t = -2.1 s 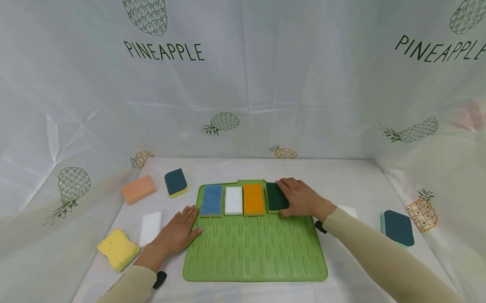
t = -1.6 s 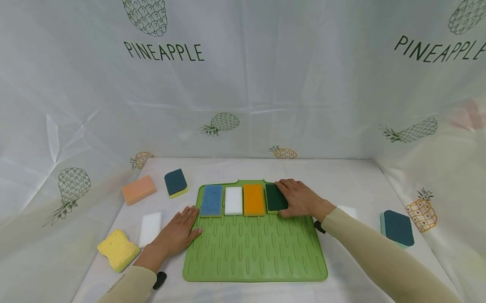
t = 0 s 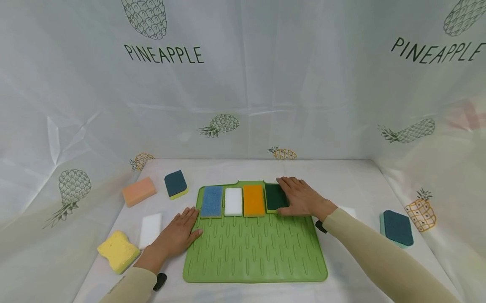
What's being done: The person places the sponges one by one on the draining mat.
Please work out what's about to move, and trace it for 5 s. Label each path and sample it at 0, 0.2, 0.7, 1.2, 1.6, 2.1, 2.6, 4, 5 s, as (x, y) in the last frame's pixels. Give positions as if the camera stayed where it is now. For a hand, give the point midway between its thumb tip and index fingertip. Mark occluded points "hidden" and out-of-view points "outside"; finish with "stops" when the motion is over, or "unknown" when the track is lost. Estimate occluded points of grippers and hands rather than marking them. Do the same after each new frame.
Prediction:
white rectangular sponge: (349, 214) (349, 214) (349, 214) (349, 214) (352, 223) (352, 221) (344, 210) (300, 197) (297, 198)
right hand: (279, 196) (286, 194) (333, 204) (356, 218) (357, 220) (356, 224) (348, 214) (303, 199) (299, 200)

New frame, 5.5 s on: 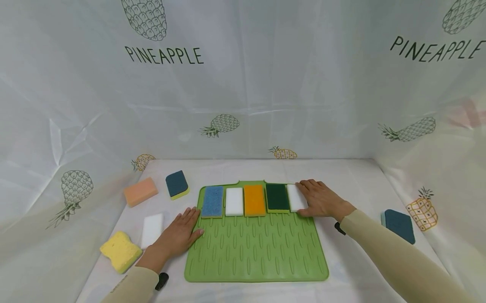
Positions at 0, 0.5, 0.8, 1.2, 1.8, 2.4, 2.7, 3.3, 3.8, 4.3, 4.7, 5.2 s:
dark blue and teal sponge: (399, 226) (399, 226) (399, 226) (399, 226) (399, 226) (400, 228) (399, 230) (395, 225) (353, 207) (309, 195) (271, 204) (227, 226)
right hand: (300, 199) (301, 198) (302, 196) (322, 195) (391, 220) (408, 229) (408, 230) (404, 229) (363, 209) (317, 197) (275, 205) (230, 227)

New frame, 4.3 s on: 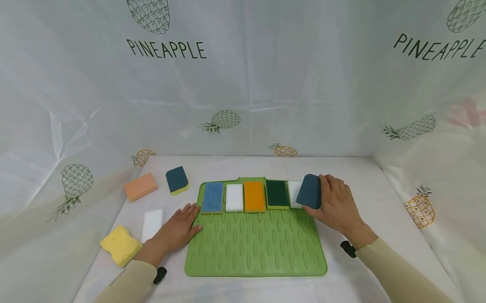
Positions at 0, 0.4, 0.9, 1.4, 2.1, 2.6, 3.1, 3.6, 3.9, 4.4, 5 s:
dark blue and teal sponge: (311, 192) (273, 200) (229, 222) (208, 240) stops
right hand: (317, 194) (276, 202) (231, 223) (209, 242) (206, 245) (204, 245) (204, 245) (204, 244) (211, 237) (276, 209) (316, 214)

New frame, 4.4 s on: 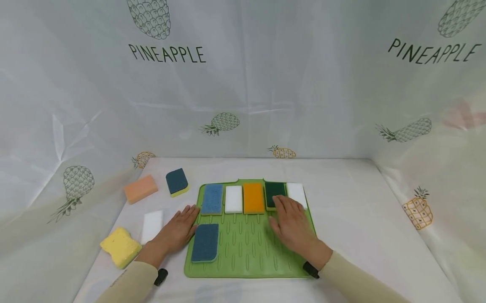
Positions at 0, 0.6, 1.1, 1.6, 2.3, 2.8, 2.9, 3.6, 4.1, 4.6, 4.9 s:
white rectangular sponge: (152, 227) (152, 227) (152, 227) (153, 227) (154, 226) (152, 226) (151, 227) (175, 211) (213, 211) (231, 226) (234, 236)
left hand: (197, 220) (197, 220) (196, 220) (160, 224) (148, 225) (149, 228) (148, 230) (173, 215) (212, 214) (232, 227) (236, 238)
right hand: (274, 210) (314, 215) (311, 221) stops

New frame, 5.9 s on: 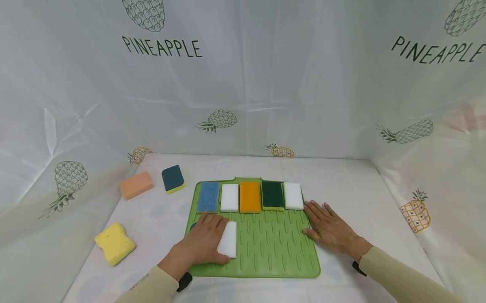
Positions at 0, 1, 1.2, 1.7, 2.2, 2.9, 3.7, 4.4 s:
yellow wavy-edged sponge: (115, 243) (115, 243) (115, 243) (115, 243) (116, 243) (113, 241) (116, 241) (127, 223)
left hand: (230, 242) (226, 238) (212, 227) (136, 233) (110, 246) (103, 243) (110, 248) (119, 228)

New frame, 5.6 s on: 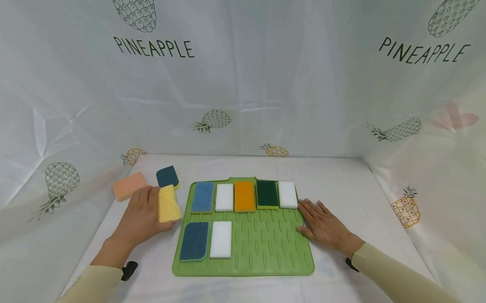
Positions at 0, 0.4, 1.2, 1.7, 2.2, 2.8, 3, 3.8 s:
yellow wavy-edged sponge: (168, 204) (200, 205) (245, 232) (248, 237) stops
left hand: (162, 208) (197, 209) (246, 233) (249, 239) (248, 240) (248, 241) (248, 241) (227, 208)

